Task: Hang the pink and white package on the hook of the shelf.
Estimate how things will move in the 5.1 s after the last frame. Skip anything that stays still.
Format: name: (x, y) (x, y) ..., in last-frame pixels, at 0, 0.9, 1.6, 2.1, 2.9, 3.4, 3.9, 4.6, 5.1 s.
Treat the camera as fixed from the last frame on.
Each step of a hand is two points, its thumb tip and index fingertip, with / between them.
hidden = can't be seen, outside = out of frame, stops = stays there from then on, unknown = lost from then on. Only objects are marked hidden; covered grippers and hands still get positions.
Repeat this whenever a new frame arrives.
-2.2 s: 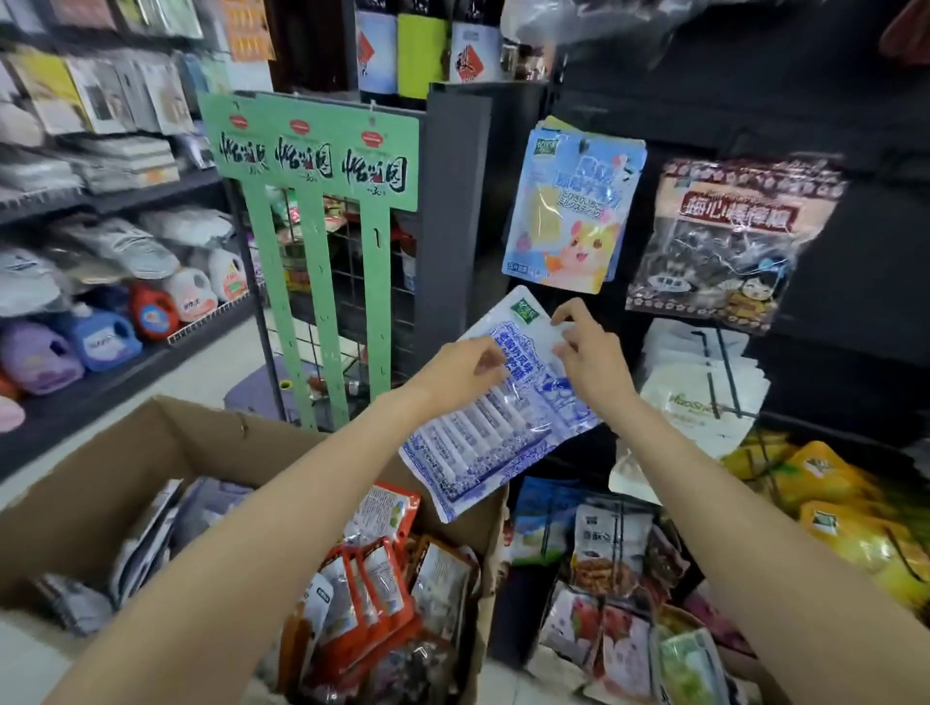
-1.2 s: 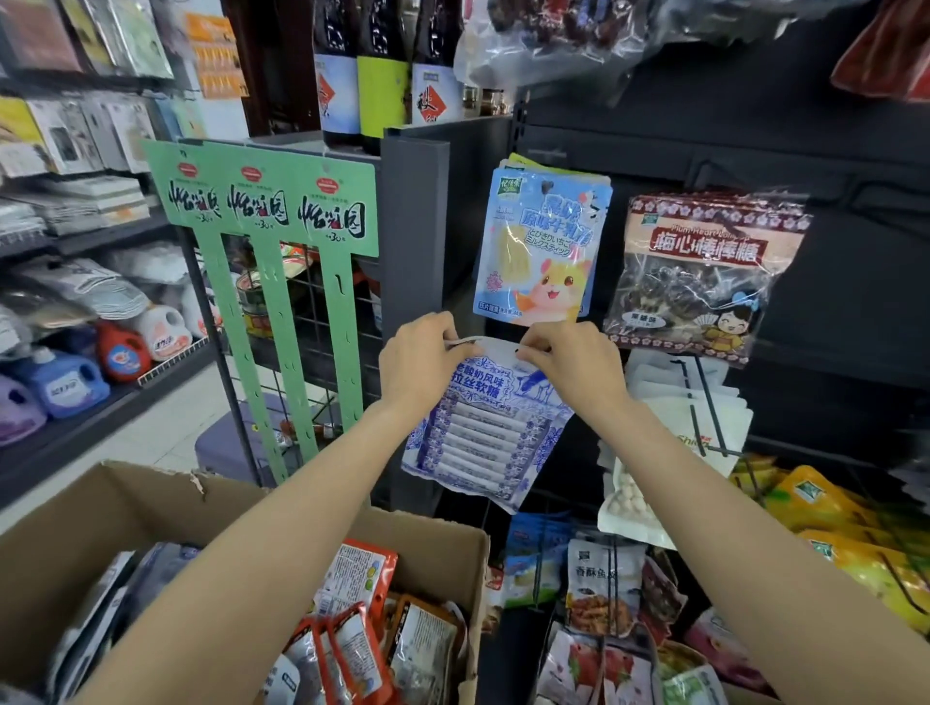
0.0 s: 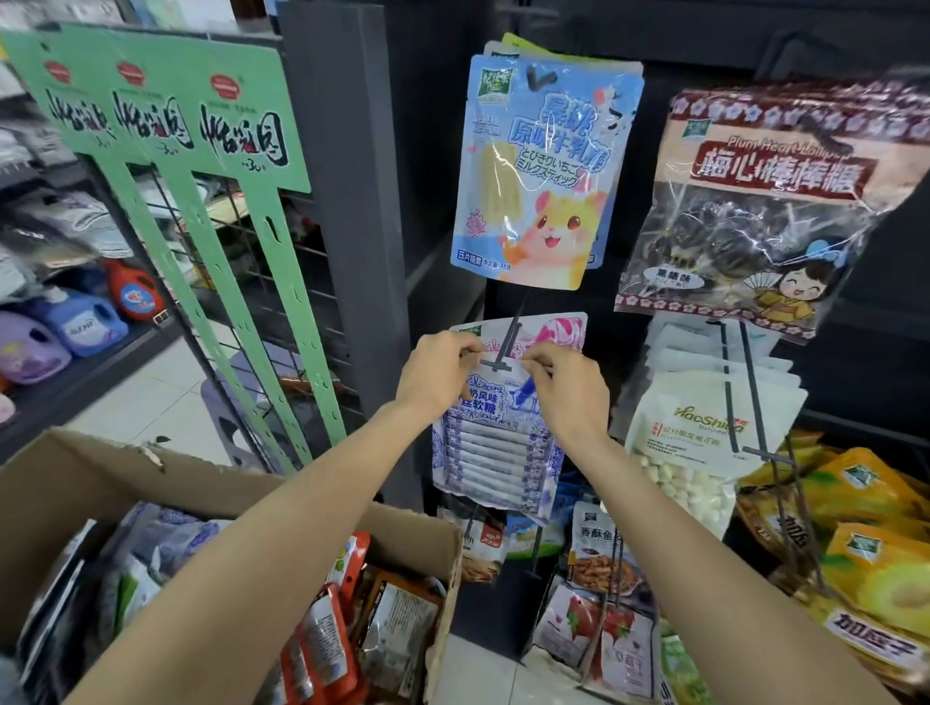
blue and white candy package: (498, 436) (506, 387) (524, 353) (524, 353) (524, 353) (524, 353) (524, 353) (524, 353) hidden
blue and white candy package: (163, 541) (163, 541) (161, 560) (158, 562) (128, 515) (366, 409) (472, 457) (500, 428) (501, 414)
left hand: (469, 350)/(483, 360) (468, 343)/(472, 340) (226, 589)/(182, 538) (213, 609)/(180, 560) (114, 498)/(49, 542) (263, 304)/(327, 279) (478, 383)/(475, 381) (472, 363)/(488, 355) (485, 348)/(500, 342)
right hand: (532, 355)/(522, 356) (527, 326)/(508, 313) (227, 571)/(252, 522) (227, 549)/(233, 551) (174, 400)/(168, 407) (405, 319)/(436, 322) (519, 396)/(522, 408) (536, 356)/(532, 370) (563, 348)/(548, 328)

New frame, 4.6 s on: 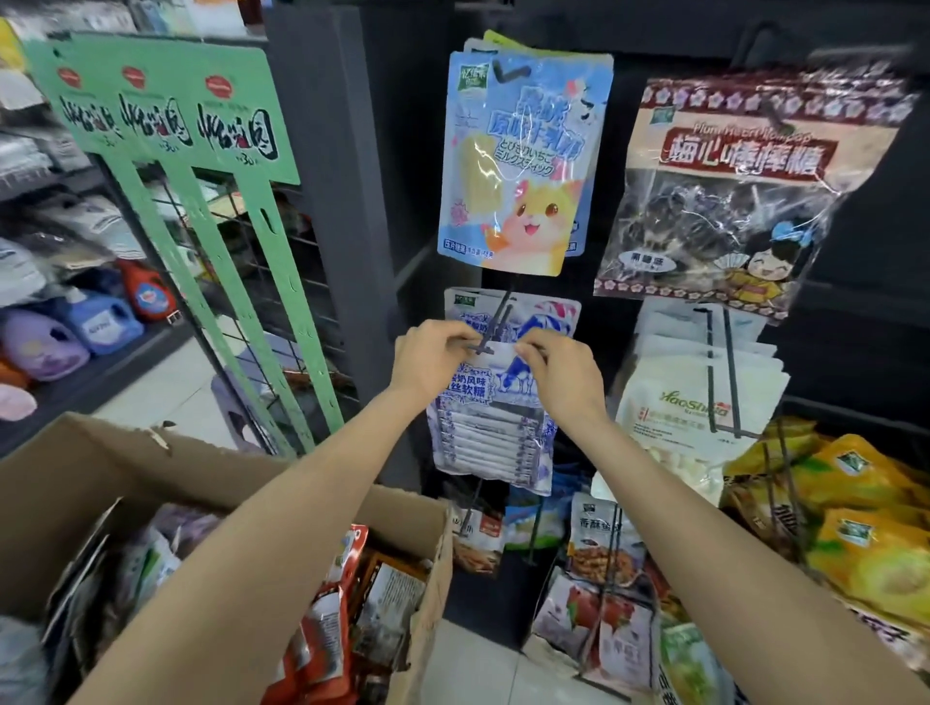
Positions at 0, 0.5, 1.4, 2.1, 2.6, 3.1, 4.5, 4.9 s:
blue and white candy package: (491, 414) (494, 401) (510, 345) stops
pink and white candy package: hidden hidden (195, 550) (163, 547) (157, 535) (124, 517) (456, 448) (492, 428)
left hand: (460, 349)/(476, 341) (475, 336)/(489, 330) (375, 412)/(382, 401) (204, 565)/(172, 532) (195, 551)/(172, 531) (196, 514)/(186, 496) (451, 361)/(452, 367) (469, 354)/(473, 355)
right hand: (519, 340)/(517, 355) (549, 335)/(535, 316) (426, 429)/(409, 426) (221, 542)/(247, 535) (205, 535)/(218, 523) (164, 444)/(170, 433) (505, 373)/(510, 394) (516, 355)/(511, 374)

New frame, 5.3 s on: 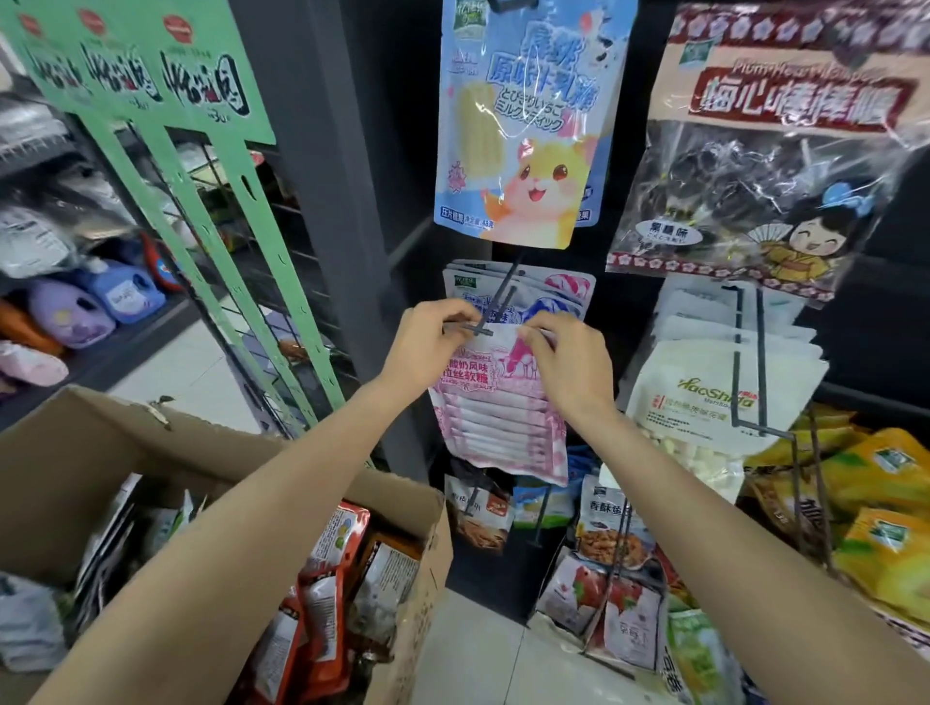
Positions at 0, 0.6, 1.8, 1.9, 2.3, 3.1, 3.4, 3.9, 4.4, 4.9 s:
pink and white candy package: (501, 404) (504, 357) (497, 360) stops
pink and white candy package: hidden hidden hidden hidden (260, 511) (262, 488) (275, 490) (338, 386) (468, 414) (495, 407)
white and green snack pouch: (239, 590) (239, 590) (239, 590) (239, 590) (211, 592) (196, 623) (196, 623) (196, 623) hidden hidden
left hand: (459, 335)/(476, 326) (474, 289)/(475, 285) (206, 545)/(207, 507) (206, 545)/(210, 520) (185, 560)/(186, 535) (159, 441)/(167, 445) (188, 414)/(196, 380) (296, 353)/(320, 337) (447, 352)/(462, 349) (469, 343)/(466, 355)
right hand: (521, 325)/(518, 343) (563, 323)/(538, 283) (226, 524)/(254, 496) (240, 527)/(266, 507) (254, 497)/(255, 500) (188, 448)/(209, 444) (211, 426)/(205, 443) (405, 335)/(409, 315) (500, 364)/(505, 386) (510, 342)/(522, 370)

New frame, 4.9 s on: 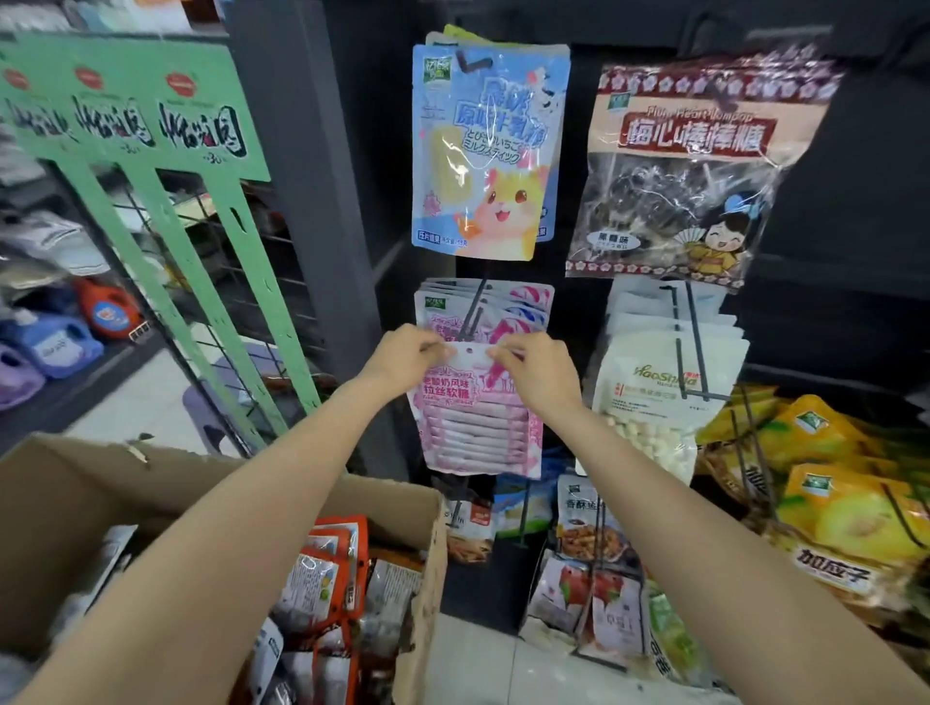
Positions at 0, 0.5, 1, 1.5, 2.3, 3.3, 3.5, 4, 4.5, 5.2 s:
pink and white candy package: (477, 411) (470, 399) (473, 373) (458, 381) stops
blue and white candy package: hidden hidden hidden hidden hidden (254, 571) (240, 557) (245, 478) (334, 421) (430, 434)
white and green snack pouch: hidden hidden hidden hidden (193, 629) (166, 655) (129, 662) stops
left hand: (453, 350)/(449, 362) (441, 336)/(447, 339) (459, 300)/(456, 299) (402, 340)/(413, 331) (167, 598)/(174, 535) (197, 602)/(188, 597) (177, 571)/(169, 591) (163, 490)/(135, 402) (265, 507)/(288, 435) (397, 389)/(408, 385)
right hand: (489, 346)/(501, 370) (492, 332)/(496, 347) (529, 321)/(509, 310) (428, 310)/(410, 308) (207, 575)/(220, 561) (261, 557)/(262, 555) (238, 549)/(231, 556) (188, 458)/(201, 463) (367, 415)/(359, 406) (473, 347)/(467, 369)

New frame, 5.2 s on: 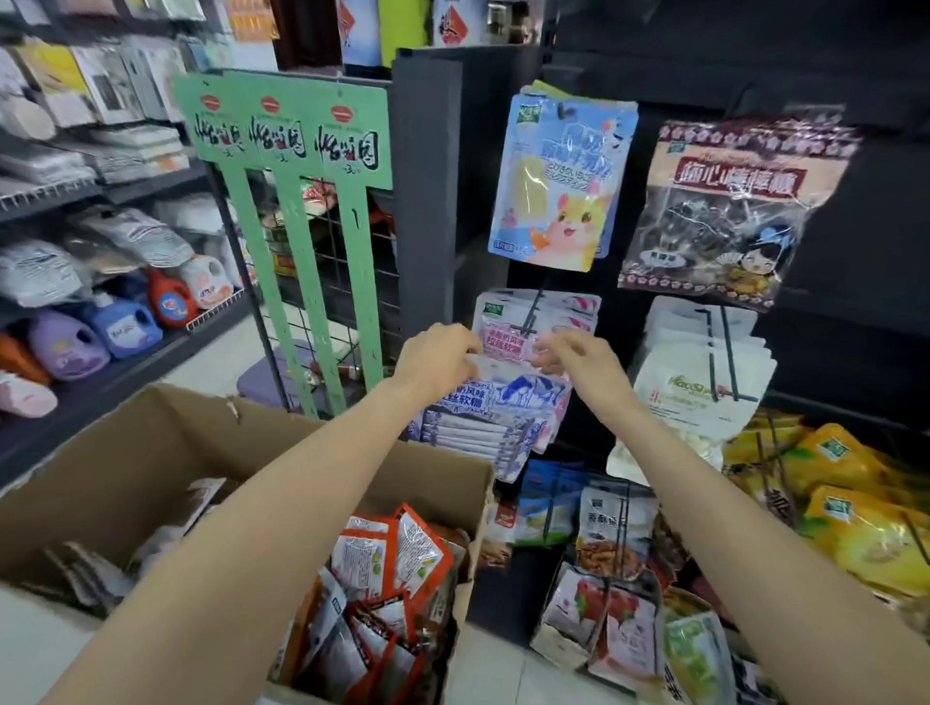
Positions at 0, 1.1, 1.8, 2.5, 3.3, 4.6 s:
blue and white candy package: (487, 414) (518, 387) stops
pink and white candy package: hidden hidden hidden hidden (319, 517) (345, 378)
white and green snack pouch: (238, 562) (238, 562) (238, 562) (238, 562) (292, 574) (246, 600)
left hand: (471, 366)/(479, 364) (511, 325)/(525, 319) (478, 360)/(479, 347) (300, 528)/(293, 504) (284, 529)/(287, 522) (362, 296)/(334, 310)
right hand: (541, 334)/(532, 354) (575, 330)/(559, 312) (516, 371)/(508, 366) (328, 502)/(343, 533) (324, 538)/(348, 538) (420, 333)/(422, 333)

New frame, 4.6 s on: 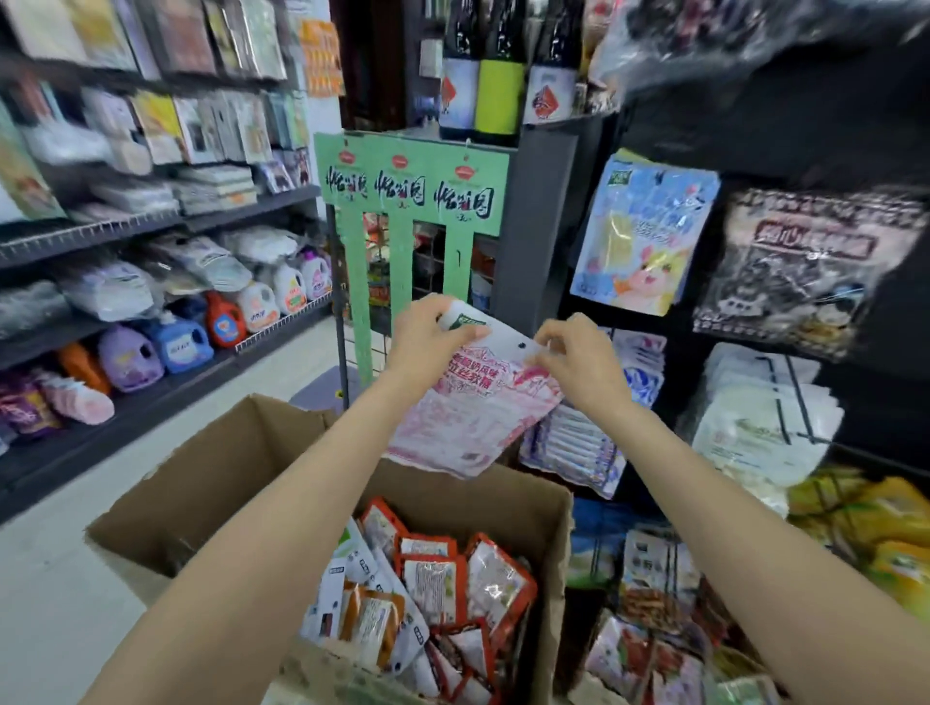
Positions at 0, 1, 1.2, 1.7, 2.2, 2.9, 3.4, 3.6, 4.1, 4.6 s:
pink and white candy package: (468, 395) (564, 414) (593, 439) (599, 474) (570, 435) (570, 434) (573, 427) (588, 416) stops
white and green snack pouch: (381, 589) (381, 589) (381, 589) (381, 589) (381, 589) (381, 589) (381, 589) (381, 589) (381, 589) (346, 530)
left hand: (488, 325)/(460, 336) (641, 386)/(606, 391) (634, 381)/(628, 401) (608, 414)/(599, 406) (575, 369)/(572, 367) (573, 350)/(582, 349) (566, 382)/(571, 364) (544, 415)/(545, 408) (373, 529)/(348, 509) (351, 600)/(315, 550)
right hand: (528, 360)/(533, 360) (659, 380)/(664, 384) (675, 401)/(678, 391) (628, 405)/(627, 404) (622, 374)/(622, 392) (645, 369)/(626, 350) (628, 410)/(625, 381) (579, 429)/(570, 419) (412, 533)/(411, 507) (359, 580)/(370, 534)

